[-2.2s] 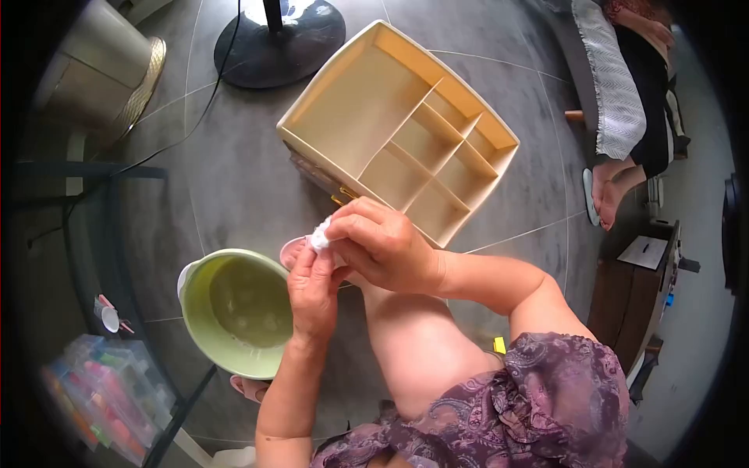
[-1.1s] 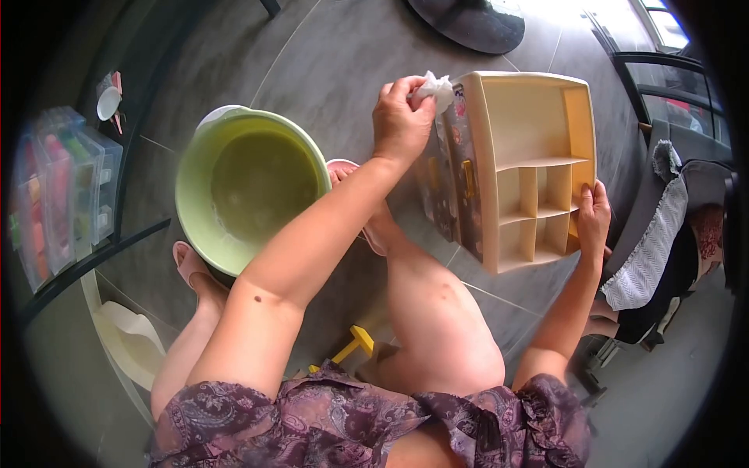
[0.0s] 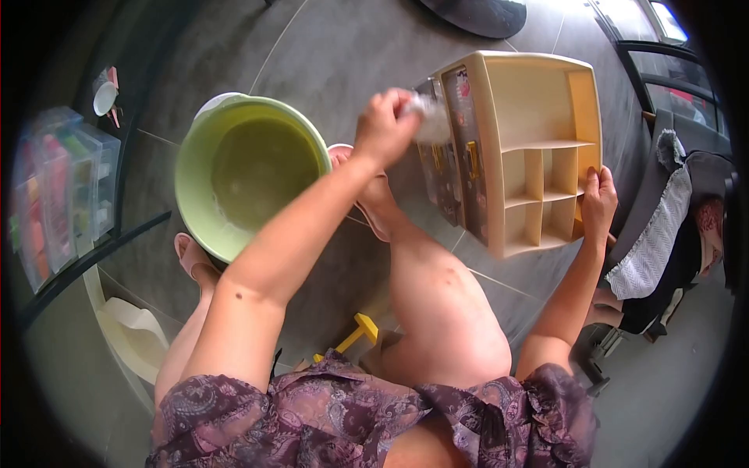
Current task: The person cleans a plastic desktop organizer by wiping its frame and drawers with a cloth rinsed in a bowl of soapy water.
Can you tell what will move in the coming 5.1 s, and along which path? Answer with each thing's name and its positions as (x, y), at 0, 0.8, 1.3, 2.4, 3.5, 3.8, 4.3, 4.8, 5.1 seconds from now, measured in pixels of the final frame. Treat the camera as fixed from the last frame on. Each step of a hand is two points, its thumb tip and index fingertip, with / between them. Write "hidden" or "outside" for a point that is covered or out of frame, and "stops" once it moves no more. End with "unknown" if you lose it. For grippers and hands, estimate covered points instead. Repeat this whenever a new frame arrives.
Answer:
beige plastic desktop organizer: (517, 152) (514, 151) (518, 152) (515, 153) (478, 59) (489, 41) (513, 60) (508, 59) (516, 65)
white cloth: (428, 119) (417, 175) (438, 147) (432, 196) (314, 27) (272, 61) (510, 152) (520, 84) (424, 133)
left hand: (418, 115)/(411, 103) (401, 161)/(395, 156) (440, 155)/(441, 144) (422, 201)/(437, 191) (297, 14)/(306, 4) (233, 71)/(241, 19) (448, 137)/(451, 96) (456, 114)/(445, 109) (461, 117)/(450, 109)
right hand: (595, 169)/(591, 165) (594, 168)/(589, 166) (592, 169)/(584, 162) (589, 165)/(578, 159) (530, 107)/(510, 116) (457, 138)/(468, 102) (530, 150)/(524, 138) (518, 77)/(522, 82) (421, 144)/(432, 133)

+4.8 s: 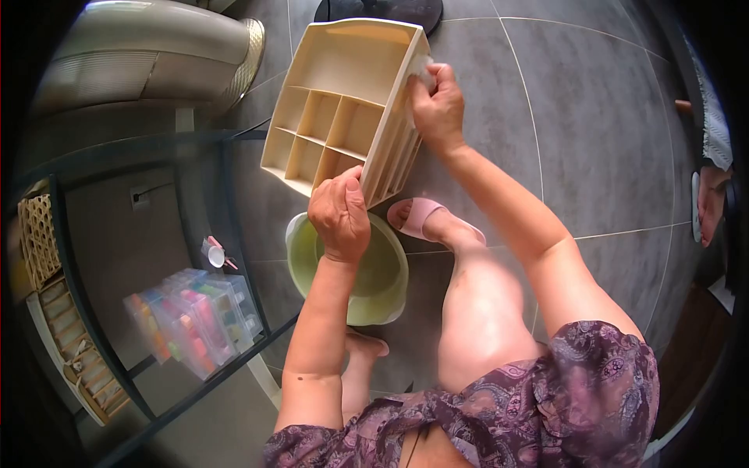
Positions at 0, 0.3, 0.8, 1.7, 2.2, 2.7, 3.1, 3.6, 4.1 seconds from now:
beige plastic desktop organizer: (348, 113) (355, 111) (350, 114) (346, 117) (342, 112) (347, 113) (360, 110) stops
white cloth: (423, 80) (373, 190) (365, 208) (370, 215) (389, 236) (393, 230) (399, 158) (432, 69) (439, 72)
left hand: (353, 179)/(360, 172) (355, 179)/(361, 171) (296, 165)/(321, 158) (304, 161)/(323, 168) (309, 161)/(328, 173) stops
right hand: (413, 78)/(423, 75) (377, 198)/(379, 184) (378, 212)/(371, 201) (387, 216)/(373, 206) (382, 214)/(362, 205) (386, 212)/(367, 202) (414, 171)/(399, 161) (433, 84)/(430, 84) (431, 86)/(430, 75)

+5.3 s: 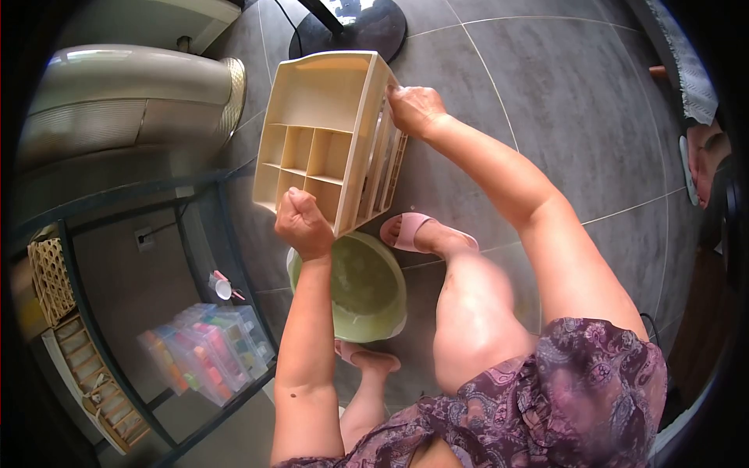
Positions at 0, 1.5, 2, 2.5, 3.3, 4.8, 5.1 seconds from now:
beige plastic desktop organizer: hidden (331, 147) (332, 147) (337, 149) (346, 140) (338, 145) (338, 142)
white cloth: (397, 90) (375, 223) (368, 210) (382, 231) (425, 129) (406, 139) (394, 183)
right hand: (398, 103)/(398, 98) (388, 221)/(369, 218) (378, 212)/(363, 209) (370, 215)/(364, 211) (419, 137)/(414, 124) (393, 165)/(386, 151) (384, 207)/(373, 194)

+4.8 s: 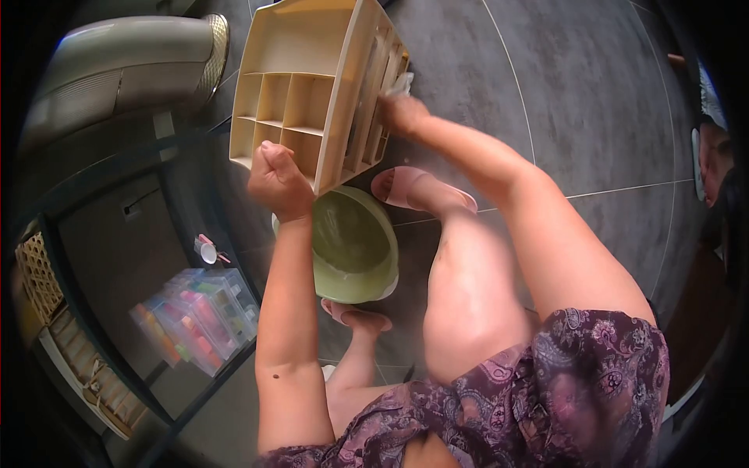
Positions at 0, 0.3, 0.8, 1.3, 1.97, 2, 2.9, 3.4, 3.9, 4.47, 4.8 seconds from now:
white cloth: (400, 87) (386, 134) (410, 40) (409, 38) (389, 74) (394, 61) (385, 142) (388, 141) (399, 144) (369, 154) (391, 156)
right hand: (385, 114)/(378, 100) (374, 161)/(363, 146) (401, 70)/(382, 53) (390, 69)/(383, 50) (395, 91)/(387, 79) (396, 80)/(389, 67) (384, 167)/(358, 154) (375, 170)/(360, 162) (405, 141)/(391, 134) (377, 163)/(363, 160) (396, 139)/(391, 139)

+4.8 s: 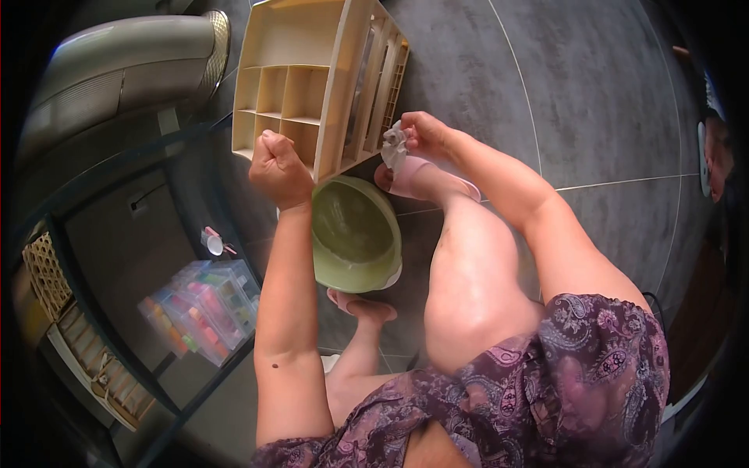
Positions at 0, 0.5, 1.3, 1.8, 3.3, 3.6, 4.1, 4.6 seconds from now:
white cloth: (393, 145) (376, 154) (422, 50) (424, 42) (423, 85) (404, 129) stops
right hand: (398, 128)/(392, 129) (373, 149)/(382, 146) (409, 68)/(401, 58) (401, 67)/(402, 64) (412, 106)/(403, 97) (393, 156)/(385, 148) (382, 150)/(381, 146) (378, 145)/(378, 146)

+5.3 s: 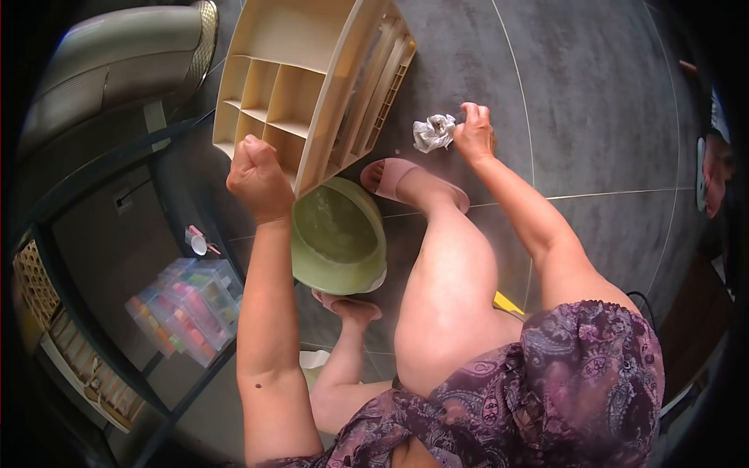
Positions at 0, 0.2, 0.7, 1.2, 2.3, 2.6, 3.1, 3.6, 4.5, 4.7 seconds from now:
white cloth: (433, 132) (429, 128) (380, 126) (387, 128) (384, 125) (385, 118) (393, 128) (387, 120) (391, 142) (428, 112)
right hand: (460, 123)/(460, 110) (425, 139)/(424, 130) (379, 138)/(375, 131) (379, 157)/(381, 149) (383, 149)/(373, 147) (384, 142)/(384, 140) (374, 157)/(367, 155) (382, 144)/(378, 138) (391, 136)/(388, 139) (419, 115)/(416, 122)

